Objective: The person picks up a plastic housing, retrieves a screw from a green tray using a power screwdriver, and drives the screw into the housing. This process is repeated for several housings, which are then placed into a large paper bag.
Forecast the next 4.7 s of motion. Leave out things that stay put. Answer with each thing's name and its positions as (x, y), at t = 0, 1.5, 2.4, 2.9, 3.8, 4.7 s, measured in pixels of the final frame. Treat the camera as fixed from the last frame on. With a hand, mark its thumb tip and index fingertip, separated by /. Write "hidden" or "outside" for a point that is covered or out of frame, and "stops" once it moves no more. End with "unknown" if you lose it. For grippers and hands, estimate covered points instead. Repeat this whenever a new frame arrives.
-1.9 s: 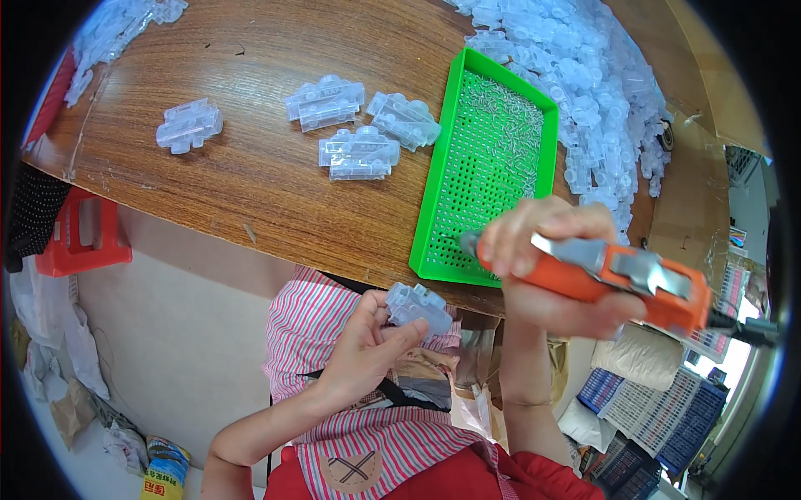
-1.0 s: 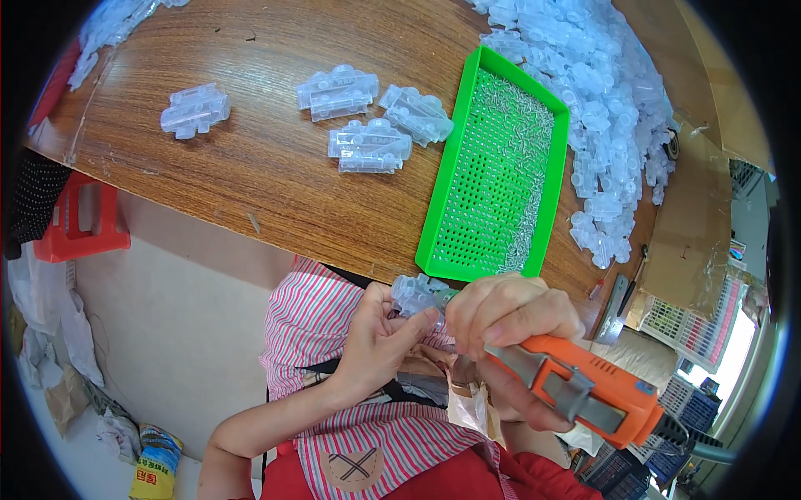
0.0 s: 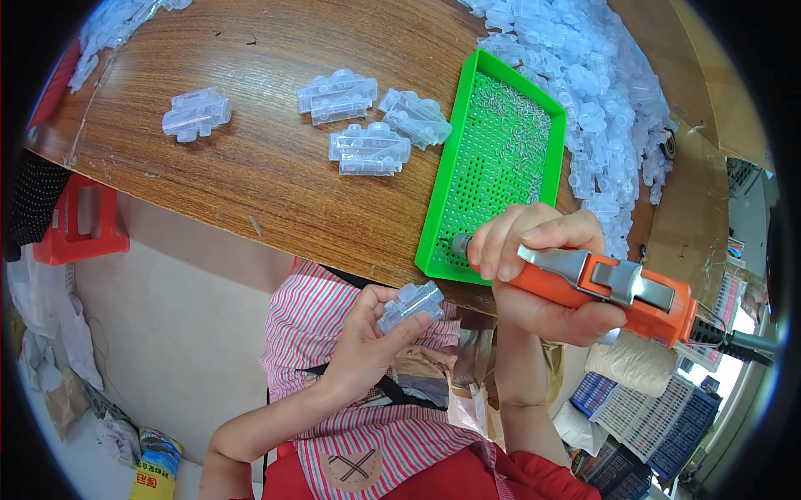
orange power screwdriver: (586, 282) (601, 344) (648, 304) (614, 304) (590, 298) (570, 371)
clear plastic housing: (412, 307) (412, 307) (305, 145) stops
clear plastic housing: (196, 114) (196, 114) (196, 114) (329, 297) (423, 310) (426, 309)
left hand: (421, 318)/(407, 301) (424, 316)/(408, 303) (216, 140)/(203, 70) (342, 308)/(333, 247) (427, 318)/(435, 302) (428, 318)/(432, 302)
right hand: (623, 352)/(542, 235) (633, 399)/(550, 310) (683, 351)/(627, 259) (641, 349)/(561, 249) (623, 348)/(538, 253) (558, 445)/(505, 333)

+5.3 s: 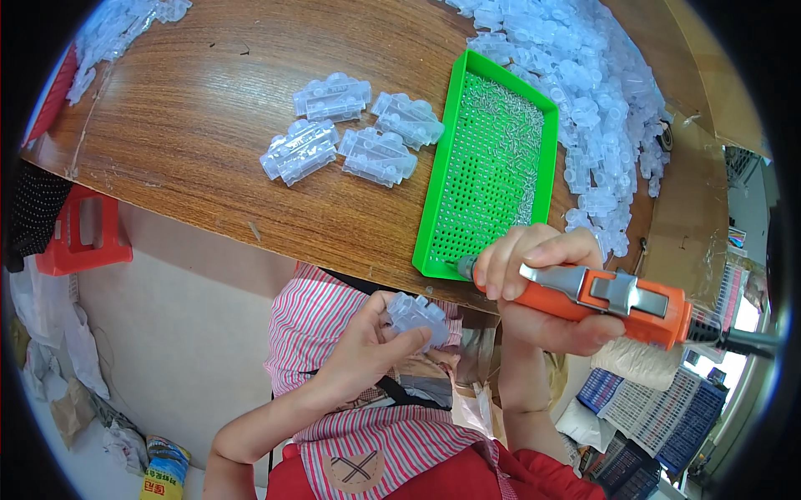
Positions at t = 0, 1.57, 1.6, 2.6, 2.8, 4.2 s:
orange power screwdriver: (586, 297) (569, 372) (565, 372) (582, 297) (601, 319) (650, 168)
clear plastic housing: (417, 319) (422, 302) (421, 302) (416, 305) (419, 306) (438, 339)
left hand: (424, 329)/(417, 304) (434, 316)/(413, 298) (434, 316)/(413, 299) (428, 315)/(410, 300) (432, 314)/(412, 301) (425, 338)/(417, 300)
right hand: (618, 364)/(542, 253) (555, 448)/(495, 331) (551, 450)/(494, 334) (616, 353)/(528, 256) (638, 398)/(576, 274) (653, 159)/(619, 119)

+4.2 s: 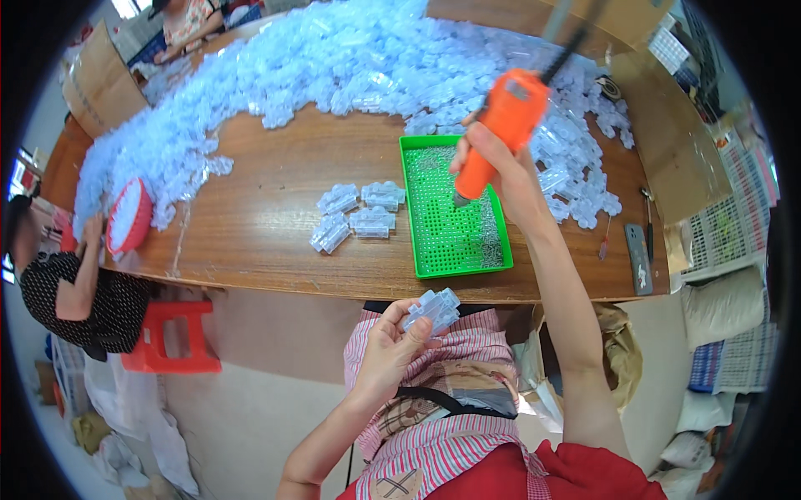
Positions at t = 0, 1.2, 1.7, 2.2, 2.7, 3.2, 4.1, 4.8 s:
orange power screwdriver: (501, 131) (523, 85) stops
clear plastic housing: (432, 311) (501, 292) (565, 302) (559, 320) (544, 312) (560, 316) (590, 362) hidden
left hand: (428, 318)/(426, 303) (476, 264)/(486, 298) (553, 312)/(549, 279) (554, 331)/(555, 295) (543, 317)/(540, 292) (549, 336)/(555, 296) (552, 331)/(560, 310) (343, 203)/(325, 186)
right hand: (474, 129)/(464, 123) (524, 308)/(524, 266) (577, 324)/(584, 296) (568, 333)/(574, 315) (554, 326)/(557, 310) (563, 337)/(577, 311) (616, 366)/(609, 367) (728, 232)/(709, 236)

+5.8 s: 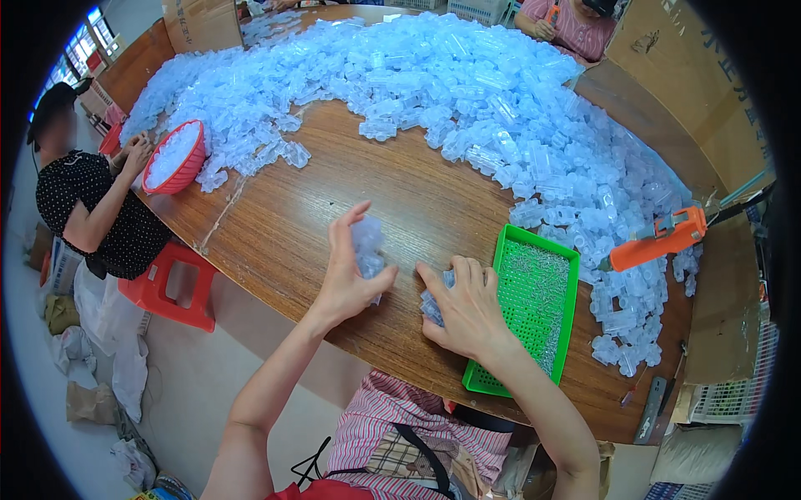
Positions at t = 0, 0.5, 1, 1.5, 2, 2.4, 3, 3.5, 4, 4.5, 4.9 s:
clear plastic housing: (370, 265) (421, 344) (558, 473) (578, 469) (603, 492) (590, 493) (582, 481) hidden hidden hidden hidden
clear plastic housing: (367, 235) (453, 290) (589, 444) (597, 439) (601, 460) (592, 475) (572, 472) hidden hidden hidden hidden
pair of clear plastic housings: (437, 300) (534, 331) (580, 488) hidden hidden hidden hidden hidden hidden hidden hidden
left hand: (391, 269)/(371, 205) (424, 290)/(449, 242) (594, 440)/(590, 425) (594, 440)/(591, 419) (595, 467)/(598, 440) (578, 483)/(591, 457) (560, 481)/(575, 455) outside/(548, 496) unknown
right hand: (431, 319)/(426, 265) (547, 333)/(526, 278) (577, 482)/(589, 470) (564, 480)/(589, 459) outside/(616, 479) (573, 492)/(596, 481) (577, 480)/(573, 471) (551, 490)/(544, 479) unknown

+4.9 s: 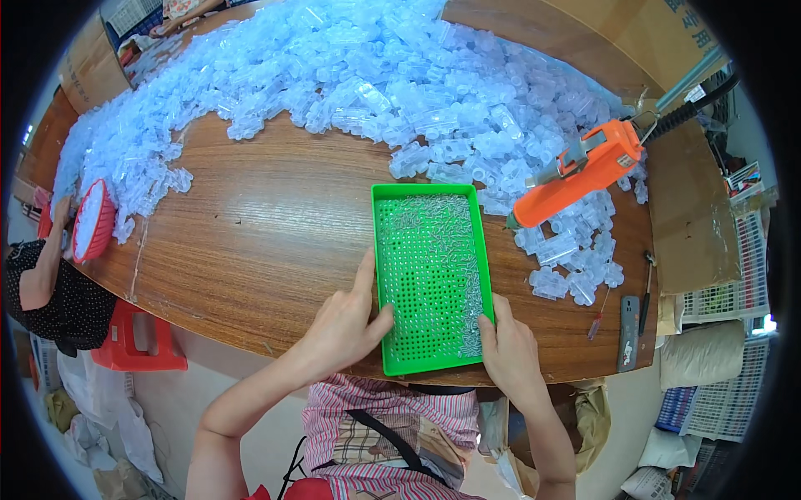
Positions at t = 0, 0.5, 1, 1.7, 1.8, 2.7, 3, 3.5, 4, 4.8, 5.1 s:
green screw tray: (433, 279) (440, 302) (428, 271) (440, 264) (438, 263) (447, 269) stops
clear plastic housing: (548, 284) (548, 284) (548, 285) (549, 286) (546, 285) hidden hidden (574, 298) (555, 294) (482, 342) (465, 331)
left hand: (389, 308)/(367, 250) (374, 313)/(380, 291) (382, 325)/(374, 322) (391, 319)/(389, 313) (391, 317)/(389, 311) (389, 328)/(399, 297) (370, 317)/(380, 304) (395, 325)/(403, 316) (396, 329)/(408, 310) (463, 378)/(493, 303) (450, 358)/(477, 302)
right hand: (483, 320)/(490, 298) (510, 312)/(508, 291) (521, 250)/(531, 231) (564, 305)/(562, 272) (552, 308)/(554, 274) (529, 287)/(535, 274) (519, 282)/(522, 280) (521, 276)/(524, 255) (548, 316)/(568, 290) (506, 332)/(478, 324) (520, 295)/(537, 270)

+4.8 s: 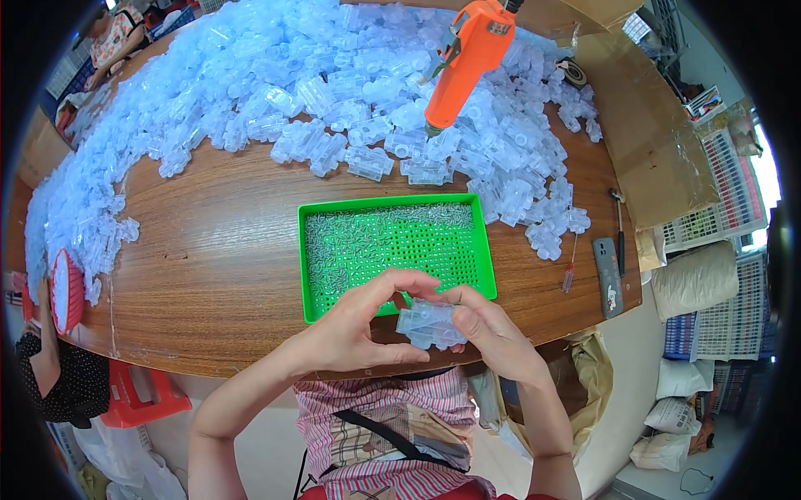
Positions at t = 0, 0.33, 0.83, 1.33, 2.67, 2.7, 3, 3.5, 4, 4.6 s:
orange power screwdriver: (469, 62) (469, 62) (525, 165) (531, 273) (489, 356) (486, 355) (482, 351) (457, 371) (561, 314) (557, 267)
clear plastic housing: (432, 324) (415, 315) (418, 320) (419, 324) (429, 322) (429, 321) (429, 322) (434, 323) (417, 318) (228, 275)
left hand: (423, 364)/(435, 281) (411, 344)/(422, 282) (414, 349)/(408, 287) (413, 345)/(405, 292) (414, 343)/(401, 296) (414, 342)/(401, 296) (416, 344)/(401, 297) (416, 345)/(408, 299) (395, 342)/(394, 285) (332, 187)/(338, 170)
right hand: (457, 309)/(432, 304) (464, 265)/(481, 235) (490, 161)/(481, 134) (567, 290)/(485, 241) (560, 454)/(498, 343) (556, 454)/(494, 341) (545, 439)/(476, 328) (497, 467)/(453, 360) (665, 358)/(560, 256) (591, 276)/(522, 228)

